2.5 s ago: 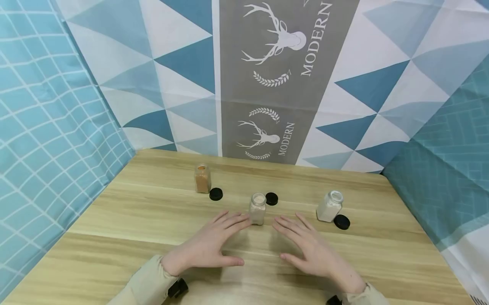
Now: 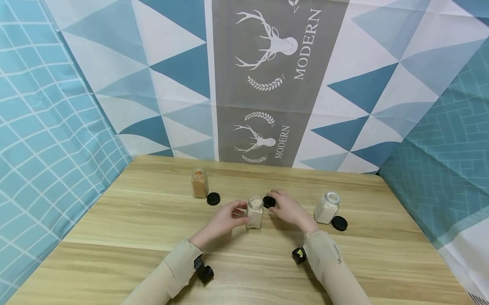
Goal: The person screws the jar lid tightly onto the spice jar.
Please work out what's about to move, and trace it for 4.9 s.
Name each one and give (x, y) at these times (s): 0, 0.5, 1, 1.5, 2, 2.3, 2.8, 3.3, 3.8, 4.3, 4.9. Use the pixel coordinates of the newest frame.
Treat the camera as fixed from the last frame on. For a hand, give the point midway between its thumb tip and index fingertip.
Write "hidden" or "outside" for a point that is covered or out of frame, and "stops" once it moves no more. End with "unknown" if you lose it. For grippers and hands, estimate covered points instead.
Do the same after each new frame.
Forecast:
black jar lid: (269, 202) (269, 202) (269, 204) (270, 205) (269, 203) (269, 197) (267, 192) (261, 194) (258, 198) (257, 200) (256, 201)
right hand: (264, 202) (262, 202) (263, 204) (263, 205) (262, 202) (263, 196) (262, 189) (257, 193) (252, 198) (250, 201) (249, 203)

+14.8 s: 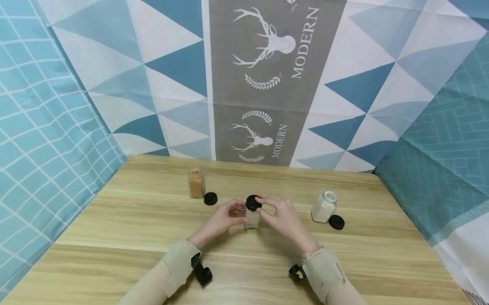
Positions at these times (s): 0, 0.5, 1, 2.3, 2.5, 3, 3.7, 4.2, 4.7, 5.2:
glass jar of beige spice: (252, 214) (254, 212) (255, 205) stops
black jar lid: (254, 202) (255, 200) (257, 193) stops
left hand: (243, 214) (245, 210) (246, 203) (245, 202) (245, 203) (246, 203) (260, 218) (278, 224) (288, 228) (292, 227)
right hand: (251, 206) (253, 202) (255, 195) (255, 196) (257, 197) (262, 202) (275, 207) (284, 209) (292, 214) (304, 216)

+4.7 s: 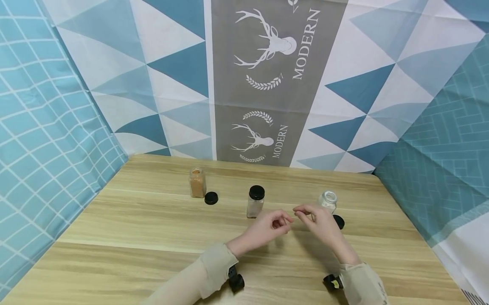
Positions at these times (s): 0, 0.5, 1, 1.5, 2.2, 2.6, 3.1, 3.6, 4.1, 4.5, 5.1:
black jar lid: (338, 221) (338, 221) (338, 221) (338, 221) (335, 221) (336, 221) (336, 221) (340, 218) (347, 205) (344, 195) (334, 192)
left hand: (288, 228) (292, 226) (296, 220) (302, 213) (307, 204) (310, 204) (316, 205) (316, 205) (316, 207) stops
right hand: (292, 213) (304, 216) (319, 216) (331, 214) (336, 215) (335, 219) (333, 222) (337, 219) (345, 205) (342, 197) (335, 194)

